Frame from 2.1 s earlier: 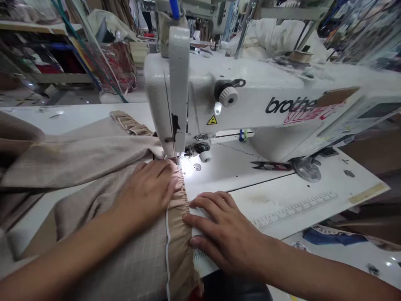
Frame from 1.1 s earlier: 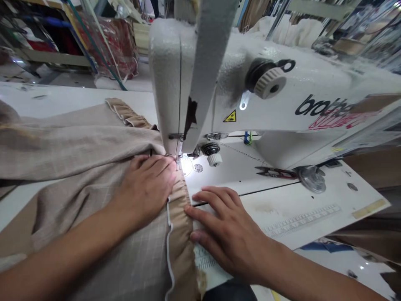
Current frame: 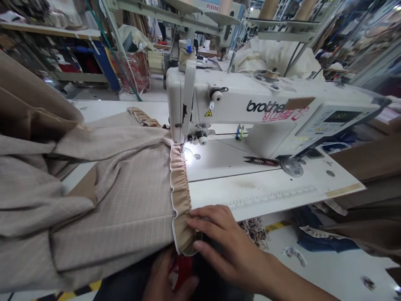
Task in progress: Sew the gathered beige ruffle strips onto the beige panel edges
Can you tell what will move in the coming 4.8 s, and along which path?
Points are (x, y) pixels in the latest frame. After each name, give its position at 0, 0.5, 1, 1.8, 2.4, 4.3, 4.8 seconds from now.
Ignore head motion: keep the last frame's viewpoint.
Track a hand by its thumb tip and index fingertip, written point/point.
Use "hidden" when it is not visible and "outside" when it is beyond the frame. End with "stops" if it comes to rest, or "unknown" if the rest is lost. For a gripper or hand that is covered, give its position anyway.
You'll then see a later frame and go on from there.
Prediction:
beige pinstriped garment panel: hidden hidden (116, 186) (131, 160) (122, 160) (124, 177) (127, 162)
gathered beige ruffle strip: (181, 201) (178, 218) (180, 197) (183, 198) (183, 192) (184, 195) (185, 197)
right hand: (199, 246)/(186, 224) (191, 180)/(176, 167) (196, 218)/(185, 206) (191, 200)/(185, 189) (191, 189)/(185, 176) (193, 202)/(186, 188) (190, 193)/(183, 179)

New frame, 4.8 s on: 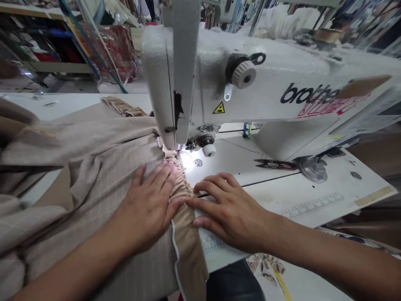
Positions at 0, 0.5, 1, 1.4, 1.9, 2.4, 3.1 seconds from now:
beige pinstriped garment panel: (97, 184) (95, 179) (98, 172) (105, 175) (110, 180) (97, 162) (95, 166)
gathered beige ruffle strip: (185, 226) (189, 229) (175, 223) (181, 227) (190, 224) (179, 221) (177, 217)
left hand: (182, 197)/(178, 172) (194, 199)/(184, 188) (178, 179)/(179, 182) (183, 186)/(183, 187) (189, 199)/(192, 205) (187, 199)/(181, 171) (186, 195)/(180, 169)
right hand: (192, 222)/(182, 198) (194, 171)/(191, 172) (190, 191)/(182, 185) (182, 192)/(183, 178) (196, 185)/(180, 177) (194, 194)/(181, 187) (190, 188)/(181, 181)

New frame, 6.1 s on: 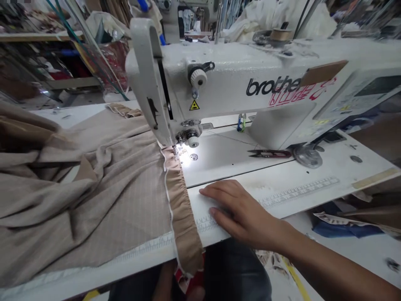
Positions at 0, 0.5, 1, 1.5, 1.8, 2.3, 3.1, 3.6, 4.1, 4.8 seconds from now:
beige pinstriped garment panel: (107, 188) (107, 188) (107, 188) (106, 168) (109, 165) (108, 161) (111, 167) (109, 163) (108, 167) (106, 161)
gathered beige ruffle strip: hidden hidden (180, 214) (181, 214) (181, 211) (181, 209) (177, 188) (174, 187) (176, 187) (180, 205)
right hand: (214, 210)/(200, 193) (207, 218)/(193, 202) (193, 225)/(183, 209) (193, 222)/(183, 209) (192, 216)/(182, 204) (189, 202)/(180, 190) (192, 166)/(181, 162) (196, 169)/(184, 166) (190, 181)/(178, 178) (188, 184)/(179, 181)

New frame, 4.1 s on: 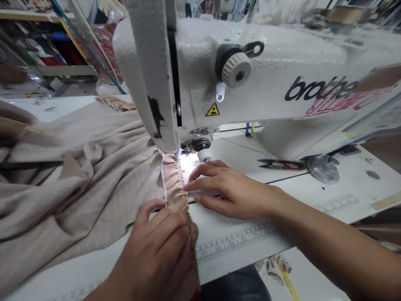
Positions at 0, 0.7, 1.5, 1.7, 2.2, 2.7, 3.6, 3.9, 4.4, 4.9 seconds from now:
beige pinstriped garment panel: (91, 180) (91, 170) (98, 172) (97, 169) (91, 170) (88, 158) (45, 174) outside outside outside
gathered beige ruffle strip: (177, 205) (182, 227) (182, 229) (184, 227) (182, 227) (181, 226) (176, 246) outside hidden outside
red and black thread snips: (283, 165) (283, 165) (283, 165) (283, 165) (283, 165) (283, 165) (266, 171) (112, 219) outside outside
left hand: (185, 230)/(193, 242) (181, 193)/(179, 172) (176, 208)/(184, 209) (176, 207)/(184, 210) (186, 203)/(180, 175) (183, 181)/(174, 161) (164, 177)/(173, 174) outside unknown
right hand: (195, 198)/(181, 194) (192, 200)/(181, 194) (199, 180)/(189, 174) (193, 198)/(181, 186) (188, 200)/(180, 187) (188, 187)/(181, 174) (267, 180)/(262, 177) (102, 239)/(115, 236) unknown

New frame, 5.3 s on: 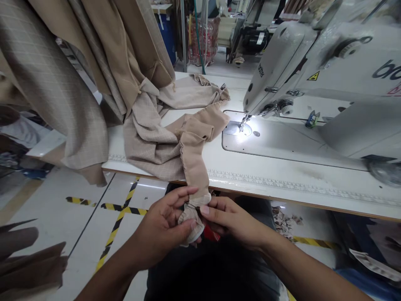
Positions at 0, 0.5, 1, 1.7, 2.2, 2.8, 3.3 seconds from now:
beige pinstriped garment panel: (166, 134) (173, 127) (176, 120) (151, 120) (168, 127) stops
gathered beige ruffle strip: (194, 209) (166, 190) (183, 197) (188, 165) (207, 172) (211, 180) (215, 181)
red and black thread snips: (213, 213) (240, 183) (269, 151) (231, 94) (235, 177) (242, 191) hidden
right hand: (196, 209)/(203, 226) (174, 200)/(167, 191) (244, 153)/(230, 154) (200, 110)/(189, 93) (226, 173)/(231, 198) (224, 181)/(229, 198) (222, 180)/(226, 199)

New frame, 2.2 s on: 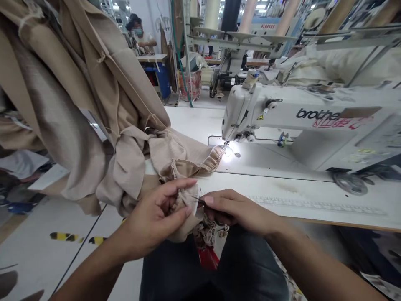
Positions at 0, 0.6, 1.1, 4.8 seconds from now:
gathered beige ruffle strip: (188, 196) (193, 203) (196, 204) hidden
red and black thread snips: (202, 201) (210, 211) hidden (294, 166)
left hand: (194, 206)/(197, 181) (196, 213)/(200, 187) (203, 222)/(209, 192) outside
right hand: (201, 197)/(210, 218) (200, 203)/(210, 219) (198, 203)/(206, 220) (154, 216)/(155, 221)

